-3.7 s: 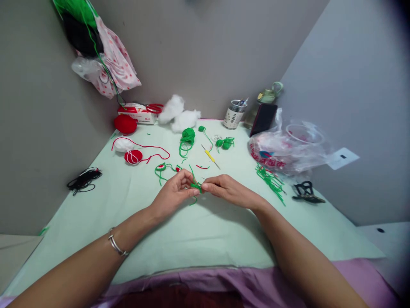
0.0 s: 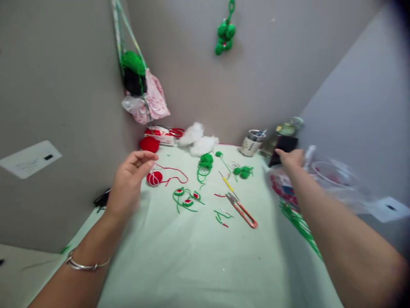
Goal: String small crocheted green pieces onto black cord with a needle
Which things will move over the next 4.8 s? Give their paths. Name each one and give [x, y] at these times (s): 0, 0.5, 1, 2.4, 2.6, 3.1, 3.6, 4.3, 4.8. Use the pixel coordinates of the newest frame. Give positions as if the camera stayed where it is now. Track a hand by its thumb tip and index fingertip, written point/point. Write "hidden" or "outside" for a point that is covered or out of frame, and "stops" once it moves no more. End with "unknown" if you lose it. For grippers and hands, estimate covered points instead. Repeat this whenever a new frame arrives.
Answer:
black yarn bundle: [102, 199] [102, 199] [125, 188] [174, 208] [173, 196] [167, 185] [212, 233] [190, 199] [129, 178]
left hand: [155, 162]/[153, 158] [117, 182]/[118, 179] [129, 186]/[129, 178] [186, 190]/[182, 197] [175, 185]/[171, 189] [169, 175]/[161, 183] [212, 224]/[204, 227] [189, 192]/[179, 200] [135, 165]/[130, 168]
right hand: [281, 148]/[288, 147] [267, 153]/[297, 151] [259, 143]/[265, 138] [267, 183]/[265, 185] [278, 181]/[278, 185] [277, 224]/[271, 231] [210, 218]/[208, 219] [336, 176]/[344, 187] unknown

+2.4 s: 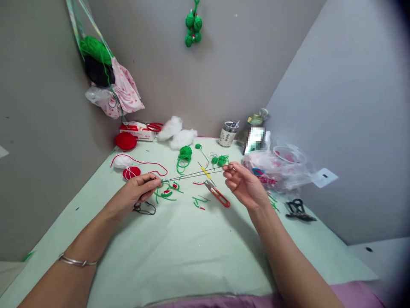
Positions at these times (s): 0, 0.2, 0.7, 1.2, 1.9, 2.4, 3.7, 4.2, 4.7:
black yarn bundle: [147, 195] [145, 184] [137, 174] [185, 214] [164, 186] [99, 172] [157, 161] [153, 177] [158, 181]
orange thread snips: [218, 194] [218, 194] [218, 194] [218, 194] [218, 194] [218, 194] [189, 184] [212, 179] [181, 189]
left hand: [162, 179]/[159, 187] [151, 175]/[147, 181] [142, 165]/[136, 175] [187, 206]/[181, 211] [164, 180]/[156, 189] [106, 159]/[100, 162] [171, 164]/[168, 157] [158, 178]/[155, 183] [168, 183]/[165, 186]
right hand: [232, 165]/[231, 167] [241, 162]/[241, 166] [237, 197]/[236, 204] [183, 200]/[183, 203] [285, 154]/[290, 162] unknown

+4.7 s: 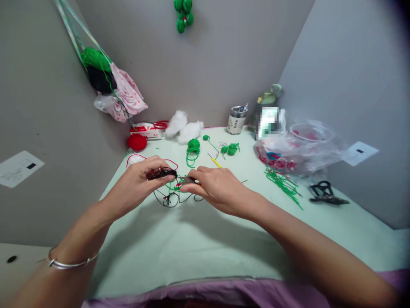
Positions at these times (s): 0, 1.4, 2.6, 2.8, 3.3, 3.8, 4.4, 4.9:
black yarn bundle: [165, 175] [138, 190] stops
length of black cord: hidden [196, 202] [209, 194] [208, 193] [206, 193] [207, 195] stops
orange thread snips: [190, 181] [210, 228] stops
left hand: [176, 176]/[174, 179] [175, 192]/[174, 195] [209, 195]/[205, 199] [207, 191]/[206, 194] [205, 186]/[203, 190] [208, 190]/[207, 195] [201, 189]/[200, 192] [205, 191]/[203, 195]
right hand: [182, 186]/[193, 186] [223, 188]/[223, 197] [209, 184]/[208, 187] [210, 186]/[210, 191] [212, 179]/[212, 187] [209, 190]/[209, 192] [210, 193]/[210, 196] [208, 193]/[207, 195]

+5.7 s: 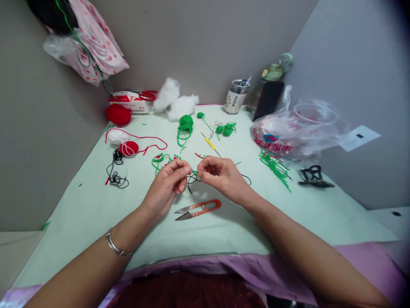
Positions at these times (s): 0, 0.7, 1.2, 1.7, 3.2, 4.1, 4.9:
length of black cord: [193, 178] [193, 179] [193, 178] [201, 175] [182, 154] [188, 176] [210, 158]
left hand: [192, 167]/[190, 170] [189, 163]/[189, 168] [191, 164]/[191, 172] [200, 172]/[199, 177] [153, 158]/[153, 161] [190, 176]/[189, 182] [119, 187]/[116, 189]
right hand: [200, 175]/[199, 177] [201, 177]/[201, 178] [198, 167]/[198, 174] [200, 164]/[203, 168] unknown

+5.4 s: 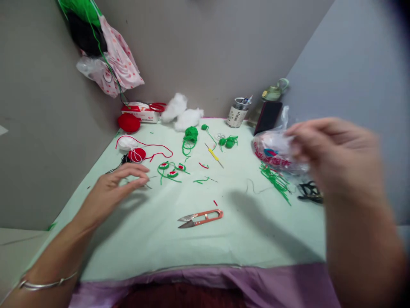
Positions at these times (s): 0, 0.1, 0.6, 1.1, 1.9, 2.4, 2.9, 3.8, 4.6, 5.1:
length of black cord: [215, 158] [191, 179] [191, 187] [192, 188] [193, 186] [237, 144] [261, 185] [199, 189] [179, 150] [170, 143]
left hand: [146, 179]/[145, 182] [171, 183]/[169, 188] [192, 183]/[192, 189] [194, 184]/[194, 191] [193, 186]/[192, 193] [137, 176]/[135, 180] [135, 161]/[136, 165] [197, 189]/[200, 191] unknown

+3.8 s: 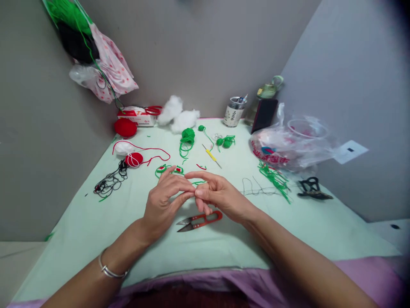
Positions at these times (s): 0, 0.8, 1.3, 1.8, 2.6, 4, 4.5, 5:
length of black cord: [195, 192] [174, 153] [166, 146] [190, 163] [203, 162] stops
right hand: [193, 190]/[183, 177] [264, 166]/[259, 172] [261, 154]/[259, 162] [231, 153]/[229, 156] [210, 169]/[207, 169] [199, 173]/[199, 177] [205, 173]/[204, 174] [204, 179]/[197, 178]

